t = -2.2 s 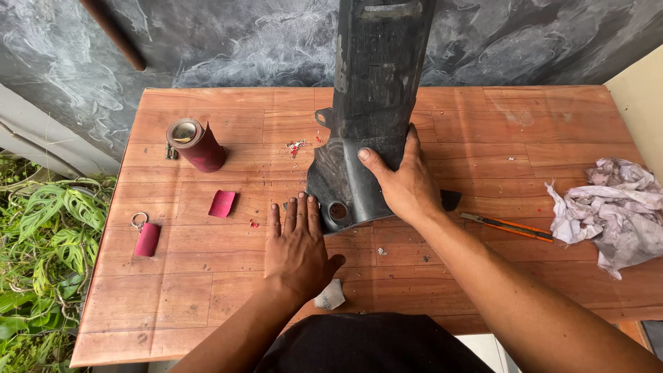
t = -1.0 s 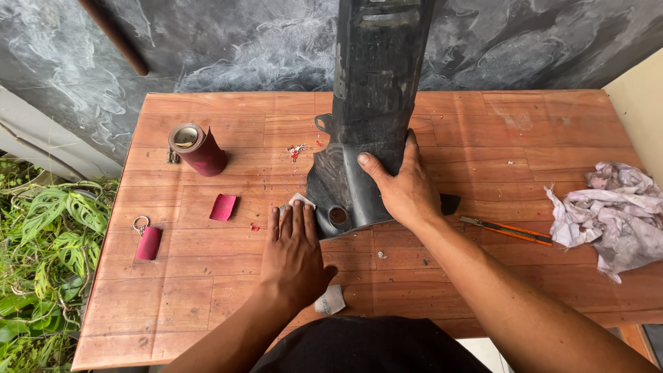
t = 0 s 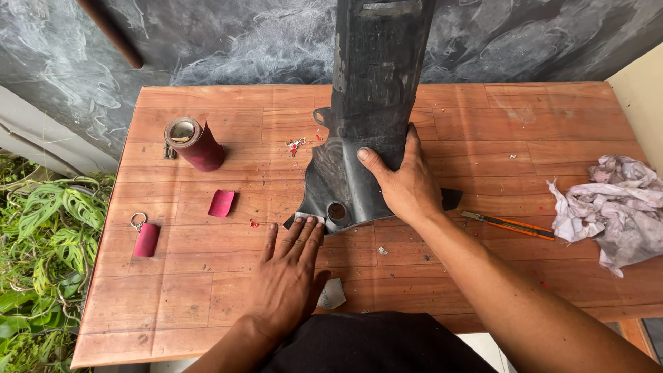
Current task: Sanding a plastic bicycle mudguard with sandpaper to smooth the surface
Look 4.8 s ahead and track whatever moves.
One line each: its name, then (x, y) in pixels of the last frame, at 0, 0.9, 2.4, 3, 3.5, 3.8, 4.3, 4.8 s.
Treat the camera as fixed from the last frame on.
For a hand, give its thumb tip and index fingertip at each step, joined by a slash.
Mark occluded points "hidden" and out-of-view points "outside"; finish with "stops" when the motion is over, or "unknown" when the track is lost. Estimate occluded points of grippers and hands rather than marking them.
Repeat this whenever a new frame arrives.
small white sandpaper piece: (307, 219) (292, 216) (311, 190) (307, 172) (308, 173) (312, 173) (321, 173) (318, 157)
left hand: (329, 273)/(319, 223) (330, 274)/(303, 215) (365, 250)/(320, 193) (335, 168)/(319, 169) (342, 156)/(321, 165) (325, 127)/(315, 142) (357, 172)/(329, 170) (351, 142)/(323, 157)

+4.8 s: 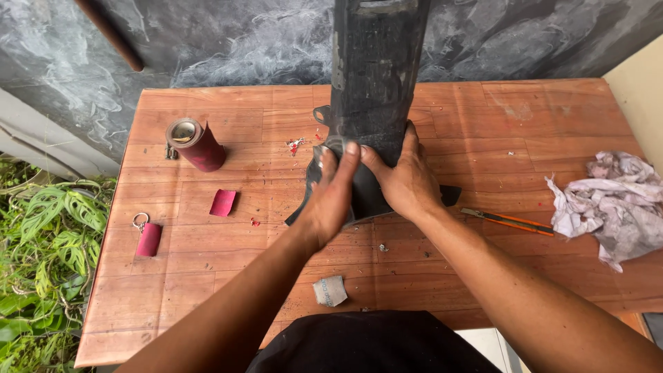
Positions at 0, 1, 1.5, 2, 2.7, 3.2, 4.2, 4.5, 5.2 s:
small white sandpaper piece: (322, 154) (326, 152) (337, 154) (319, 148) (317, 146) (318, 153) (322, 162) (332, 182) (321, 164)
left hand: (355, 138)/(326, 155) (366, 150)/(329, 149) (391, 178)/(340, 156) (361, 144)/(323, 148) (356, 138)/(321, 148) (351, 148)/(322, 154) (369, 165)/(326, 164) (385, 194)/(337, 185) (359, 166)/(327, 168)

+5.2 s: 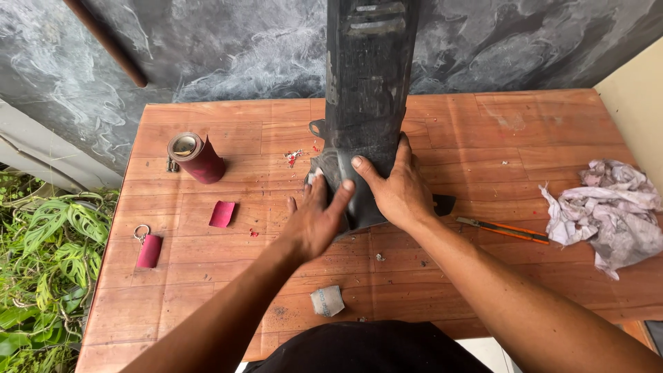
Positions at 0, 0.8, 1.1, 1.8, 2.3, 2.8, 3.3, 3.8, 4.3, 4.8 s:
small white sandpaper piece: (315, 176) (313, 171) (324, 185) (324, 184) (321, 174) (317, 170) (320, 173) (334, 190) (331, 188) (329, 185)
left hand: (351, 177)/(321, 179) (353, 168)/(318, 174) (368, 194)/(329, 189) (366, 188)/(326, 188) (357, 171)/(320, 175) (356, 166)/(320, 170) (357, 172)/(320, 175) (374, 188)/(333, 192) (349, 158)/(317, 167) (364, 188)/(329, 187)

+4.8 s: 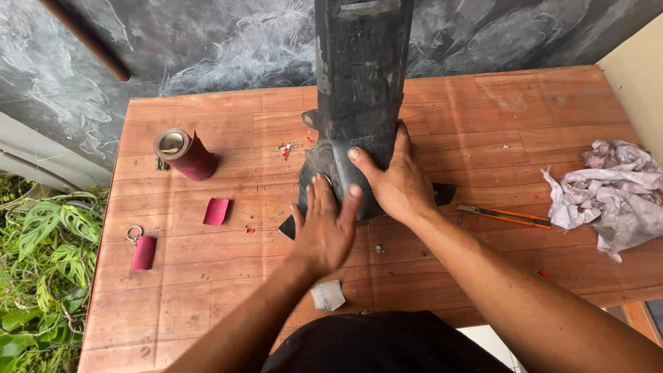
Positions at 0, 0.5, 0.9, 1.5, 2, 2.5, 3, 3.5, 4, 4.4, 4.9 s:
small white sandpaper piece: (323, 180) (322, 179) (323, 176) (326, 171) (317, 186) (319, 203) (321, 208) (320, 194) (326, 196) (325, 195) (328, 190)
left hand: (359, 183)/(323, 181) (363, 186)/(324, 179) (344, 164)/(310, 162) (378, 204)/(326, 171) (364, 224)/(319, 185) (377, 244)/(320, 203) (376, 256)/(321, 210) (387, 251)/(325, 196) (410, 251)/(330, 196) (379, 263)/(327, 199) (404, 259)/(330, 193)
right hand: (355, 148)/(402, 124) (355, 147)/(402, 124) (353, 147)/(402, 124) (376, 138)/(400, 124) stops

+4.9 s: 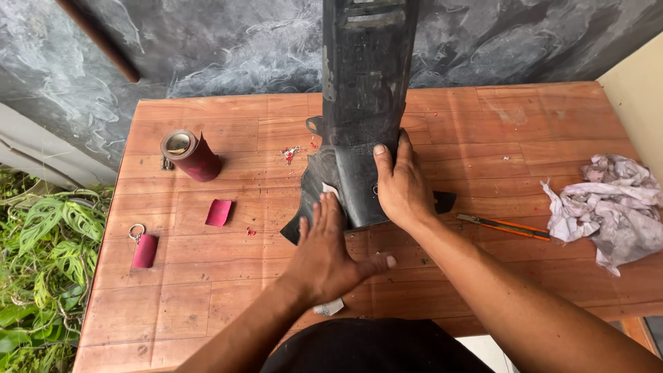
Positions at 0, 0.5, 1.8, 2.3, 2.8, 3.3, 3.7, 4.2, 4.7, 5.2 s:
small white sandpaper piece: (329, 192) (326, 178) (360, 141) (356, 194) (336, 192) (325, 194) (316, 175) (311, 193) (301, 194) (297, 199)
left hand: (402, 261)/(332, 194) (393, 227)/(328, 181) (400, 198)/(366, 147) (381, 261)/(361, 199) (378, 257)/(340, 195) (373, 246)/(330, 200) (365, 217)/(319, 179) (356, 226)/(315, 200) (351, 248)/(307, 201) (329, 256)/(302, 198)

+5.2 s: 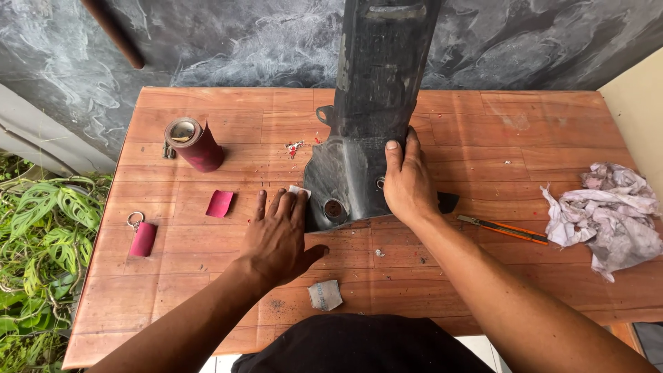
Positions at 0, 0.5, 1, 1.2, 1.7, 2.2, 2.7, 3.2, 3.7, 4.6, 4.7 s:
small white sandpaper piece: (298, 194) (304, 208) (303, 216) (301, 198) (306, 214) (306, 217) (315, 211) (311, 196) (307, 191) (305, 184) (304, 192)
left hand: (329, 251)/(304, 193) (331, 269)/(306, 204) (322, 290)/(306, 220) (329, 262)/(303, 198) (325, 287)/(309, 218) (321, 292)/(315, 223) (345, 285)/(323, 216) (348, 263)/(315, 200) (341, 254)/(310, 193) (338, 247)/(307, 187) (341, 259)/(311, 198)

